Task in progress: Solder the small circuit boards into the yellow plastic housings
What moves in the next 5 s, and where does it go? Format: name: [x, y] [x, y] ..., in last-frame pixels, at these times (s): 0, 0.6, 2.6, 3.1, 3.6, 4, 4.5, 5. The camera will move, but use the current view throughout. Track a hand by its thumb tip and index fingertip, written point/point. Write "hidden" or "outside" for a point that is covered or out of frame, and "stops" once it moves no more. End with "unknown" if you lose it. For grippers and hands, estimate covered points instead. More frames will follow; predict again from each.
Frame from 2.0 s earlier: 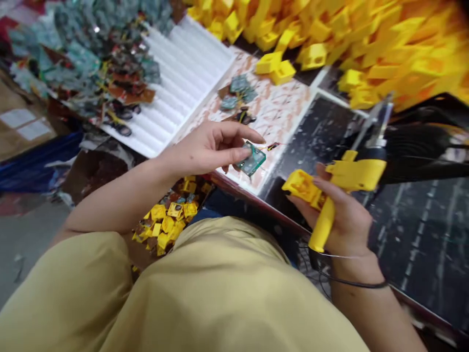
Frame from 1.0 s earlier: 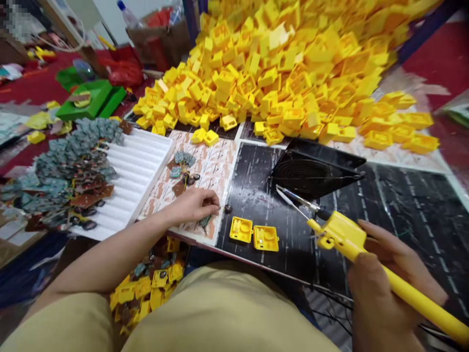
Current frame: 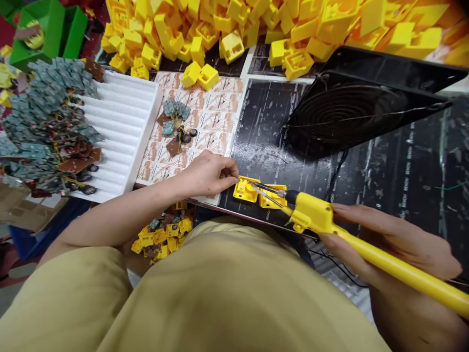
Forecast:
yellow soldering gun: [314, 214] [295, 228] [302, 215] [291, 213] [309, 213] [307, 213] [336, 207] [375, 198]
left hand: [232, 180]/[233, 181] [232, 186]/[232, 189] [236, 180]/[237, 180] [234, 179]/[237, 181] [235, 178]/[236, 182] [235, 178]/[236, 180] [235, 178]/[236, 180] [235, 179]/[237, 169]
right hand: [317, 229]/[329, 206] [304, 246]/[310, 249] [308, 236]/[321, 237] [302, 232]/[307, 236] [320, 235]/[323, 235] [313, 232]/[323, 235] unknown

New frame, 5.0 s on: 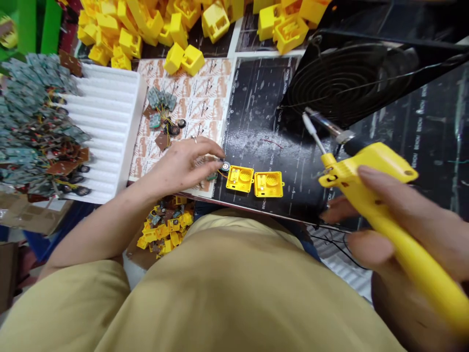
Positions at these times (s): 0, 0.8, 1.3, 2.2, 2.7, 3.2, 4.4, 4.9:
yellow soldering gun: [372, 178] [291, 159] [290, 149] [288, 147] [305, 169] [324, 195] [321, 196] [309, 203]
yellow plastic housing: [268, 185] [254, 181] [248, 174] [248, 172] stops
bunch of wired circuit boards: [163, 116] [160, 111] [173, 127] [209, 110] stops
left hand: [224, 170]/[227, 159] [172, 145]/[172, 142] [158, 91]/[161, 97] [227, 166]/[230, 168] [237, 162]/[239, 165] [239, 162]/[238, 164] [239, 162]/[238, 164] [237, 171]/[237, 173]
right hand: [325, 226]/[337, 183] [262, 195]/[259, 176] [256, 191]/[252, 168] [252, 191]/[256, 170] unknown

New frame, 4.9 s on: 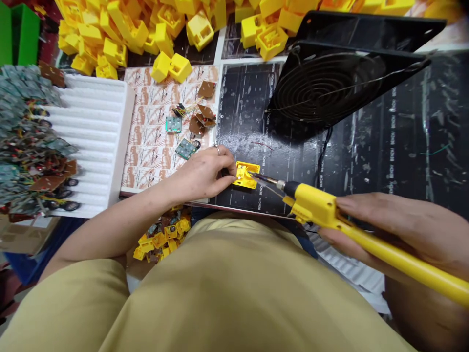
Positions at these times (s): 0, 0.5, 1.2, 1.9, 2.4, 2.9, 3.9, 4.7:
yellow soldering gun: [302, 203] [291, 211] [290, 212] [347, 184] [318, 164] [320, 154] [309, 155] [333, 130]
yellow plastic housing: [246, 175] [246, 175] [246, 175] [246, 175] [246, 175] [246, 175] [260, 178] [261, 191]
yellow plastic housing: [180, 67] [180, 67] [180, 67] [180, 67] [178, 62] [181, 56] [268, 146] [268, 146]
yellow plastic housing: [161, 66] [161, 66] [161, 66] [161, 66] [166, 70] [172, 74] [246, 110] [243, 117]
green circuit board with wires: [185, 150] [185, 150] [185, 150] [185, 150] [185, 150] [185, 150] hidden [200, 168]
left hand: [231, 175]/[231, 177] [229, 173]/[231, 177] [228, 173]/[229, 177] [228, 175]/[230, 180] [192, 71]/[184, 58] [175, 25]/[188, 48] [248, 145]/[250, 143] [211, 152]/[219, 149]

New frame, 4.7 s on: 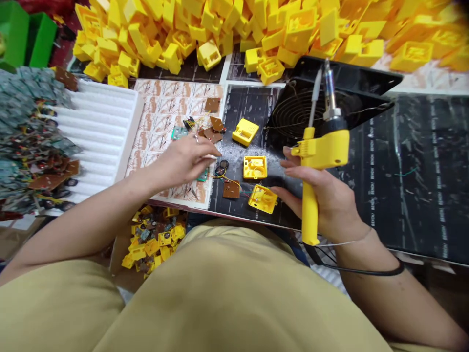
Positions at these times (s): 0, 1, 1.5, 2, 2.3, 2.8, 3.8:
yellow soldering gun: [324, 150] [258, 147] [304, 162] [288, 188] [280, 202] [287, 203] [306, 198]
yellow plastic housing: [255, 167] [244, 177] [241, 179] stops
left hand: [215, 161]/[222, 158] [203, 172]/[206, 174] [226, 170]/[227, 171] [231, 171]/[229, 170] [230, 170]/[228, 171] [230, 169]/[226, 171] [235, 166]/[232, 168]
right hand: [272, 190]/[282, 173] [245, 186]/[237, 170] [270, 200]/[269, 186] unknown

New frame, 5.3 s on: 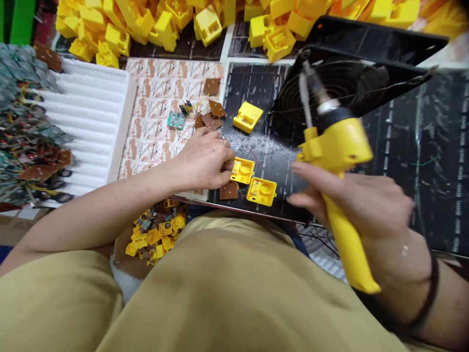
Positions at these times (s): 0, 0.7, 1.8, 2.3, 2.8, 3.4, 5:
yellow soldering gun: [337, 147] [248, 113] hidden [263, 150] [268, 147] [270, 148] hidden
yellow plastic housing: [248, 117] [248, 117] [256, 169] [241, 176] [241, 172] [241, 171] [237, 175]
bunch of wired circuit boards: [210, 114] [210, 114] [210, 114] [213, 116] [117, 17] [114, 125] [114, 125]
left hand: [225, 169]/[222, 173] [236, 191]/[234, 158] [260, 149]/[260, 145] [209, 112]/[202, 109] [157, 20]/[164, 59] [178, 136]/[179, 130] [226, 166]/[224, 169]
right hand: [295, 195]/[295, 172] [245, 148]/[232, 140] unknown

